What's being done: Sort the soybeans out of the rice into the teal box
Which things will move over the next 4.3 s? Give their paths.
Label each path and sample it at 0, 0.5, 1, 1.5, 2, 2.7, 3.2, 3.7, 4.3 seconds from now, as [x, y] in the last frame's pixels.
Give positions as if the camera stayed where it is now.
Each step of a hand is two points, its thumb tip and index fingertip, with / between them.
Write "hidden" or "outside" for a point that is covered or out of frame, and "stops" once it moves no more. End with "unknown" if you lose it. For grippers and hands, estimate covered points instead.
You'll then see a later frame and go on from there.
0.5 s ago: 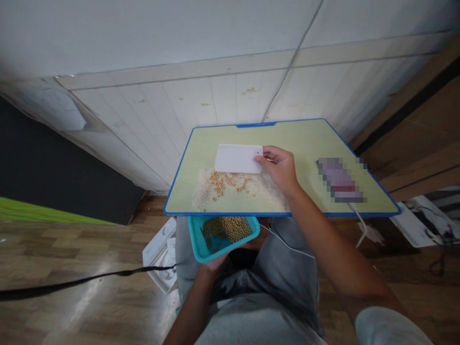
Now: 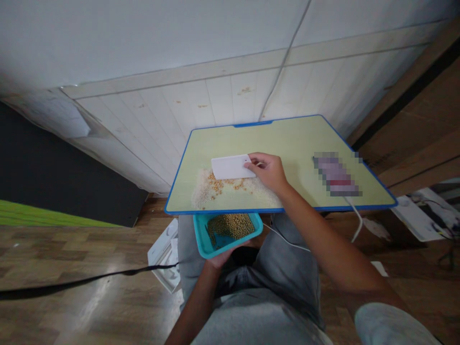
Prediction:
white rectangular scraper card: [233, 167] [230, 170] [228, 173] [229, 177] [228, 177] [222, 187] [221, 189] stops
right hand: [243, 164]/[242, 160] [240, 167]/[239, 161] [238, 168]/[237, 164] [239, 171]/[236, 167] [239, 172]/[236, 168] [232, 182]/[230, 176] [232, 186]/[230, 179] [231, 188]/[232, 182] [232, 188]/[234, 183]

